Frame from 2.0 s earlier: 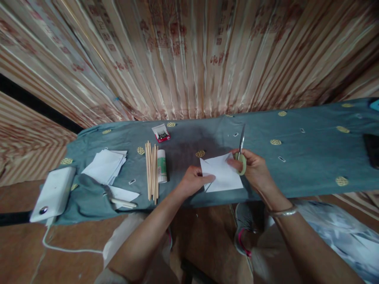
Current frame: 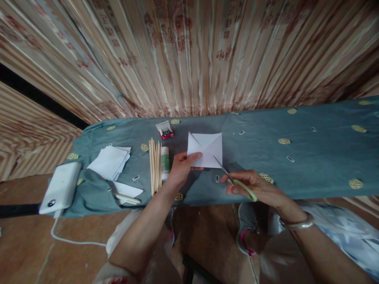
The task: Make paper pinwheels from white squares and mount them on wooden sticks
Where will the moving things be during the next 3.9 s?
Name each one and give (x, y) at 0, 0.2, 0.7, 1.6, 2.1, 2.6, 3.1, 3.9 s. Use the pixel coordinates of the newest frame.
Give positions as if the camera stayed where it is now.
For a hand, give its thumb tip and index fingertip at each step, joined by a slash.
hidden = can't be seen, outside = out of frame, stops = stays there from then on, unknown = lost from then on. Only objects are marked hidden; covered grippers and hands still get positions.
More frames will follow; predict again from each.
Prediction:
right hand: (228, 191)/(222, 185) (227, 191)/(221, 184) (228, 193)/(222, 184) (226, 191)/(222, 184) (227, 190)/(222, 185) (226, 190)/(222, 185) (225, 190)/(222, 185) (237, 192)/(232, 187)

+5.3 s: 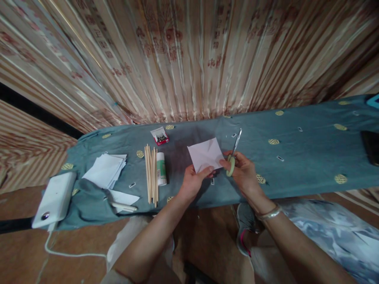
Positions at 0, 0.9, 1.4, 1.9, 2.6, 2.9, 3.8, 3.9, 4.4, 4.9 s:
white paper square with diagonal slits: (206, 155) (200, 152) (188, 145) (193, 149) (193, 149) (192, 149) (194, 149) stops
green-handled scissors: (233, 154) (220, 162) (210, 183) (210, 181) stops
left hand: (216, 167)/(212, 165) (205, 161)/(201, 163) (193, 154)/(190, 157) (196, 157)/(194, 162) (197, 158)/(194, 163) (196, 157)/(194, 162) (198, 158)/(195, 163) stops
right hand: (219, 161)/(225, 156) (207, 171)/(211, 167) (205, 191)/(206, 193) (205, 187)/(206, 191) (204, 189)/(206, 191) (203, 190)/(206, 190) (202, 189)/(206, 188) stops

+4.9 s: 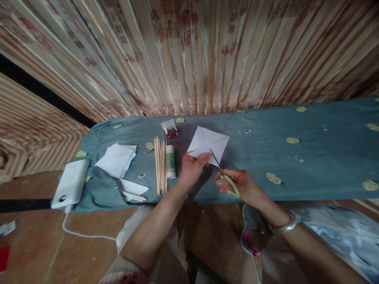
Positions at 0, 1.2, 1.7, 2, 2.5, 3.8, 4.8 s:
white paper square with diagonal slits: (208, 144) (208, 145) (207, 143) (203, 142) (223, 165) (222, 168) (222, 168)
green-handled scissors: (223, 174) (222, 173) (221, 176) (238, 172) (255, 163) (237, 150) (229, 148)
green and white glue stick: (171, 160) (171, 160) (171, 160) (171, 160) (171, 160) (171, 160) (186, 159)
left hand: (211, 154)/(207, 160) (211, 154)/(207, 161) (210, 153)/(206, 156) (207, 151)/(204, 153) (218, 169)/(217, 170) (194, 157)/(197, 152) (186, 165)/(182, 148)
right hand: (214, 183)/(216, 183) (214, 184)/(217, 184) (211, 186)/(215, 184) (233, 176)/(235, 169) (255, 170)/(261, 161) (246, 159)/(250, 154) (234, 153)/(234, 146)

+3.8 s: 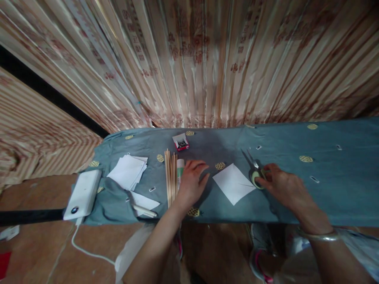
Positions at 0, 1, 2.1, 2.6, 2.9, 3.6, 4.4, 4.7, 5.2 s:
green and white glue stick: (181, 171) (197, 173) (236, 165) (239, 162) (254, 160) (258, 167) (261, 172) (255, 174) (257, 171)
white glue stick cap: hidden hidden (213, 176) (208, 175) (202, 171) (198, 167) (195, 163) stops
left hand: (207, 173)/(210, 168) (198, 180)/(194, 162) (224, 182)/(223, 168) (216, 182)/(214, 172) (204, 176)/(204, 168) (201, 170)/(204, 159) (242, 209)/(241, 190) stops
right hand: (259, 177)/(263, 171) (249, 172)/(248, 164) (220, 174)/(222, 169) (230, 165)/(229, 164) (245, 161)/(242, 162) (256, 166)/(255, 167) (251, 173)/(252, 174) (254, 170)/(253, 173) (242, 175)/(248, 173)

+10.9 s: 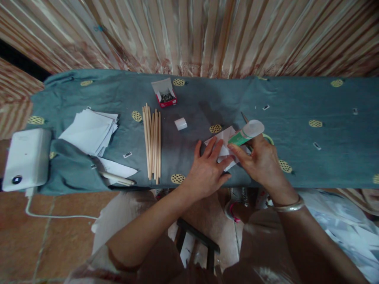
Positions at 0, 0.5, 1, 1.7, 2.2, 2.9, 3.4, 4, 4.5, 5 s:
green and white glue stick: (244, 135) (240, 137) (282, 124) (271, 127) (251, 132) (244, 134) (235, 136) (199, 127) (188, 125) (188, 125)
white glue stick cap: (181, 124) (181, 124) (181, 124) (180, 124) (205, 136) (210, 139) (209, 141) (179, 137) (172, 134) (172, 134)
left hand: (229, 176)/(233, 157) (229, 176)/(232, 157) (229, 176)/(233, 157) (180, 131)/(181, 117) (206, 145)/(207, 132) (210, 147)/(211, 133) (210, 148)/(210, 136) (188, 139)/(187, 130) (212, 160)/(217, 154) (219, 162)/(222, 158)
right hand: (229, 144)/(237, 135) (228, 146)/(234, 142) (257, 130)/(264, 130) (277, 122)/(267, 126) (252, 131)/(247, 132) (243, 134)/(243, 134) (231, 135)/(229, 136) (230, 135)/(228, 132) (243, 160)/(232, 153) (243, 166)/(233, 159)

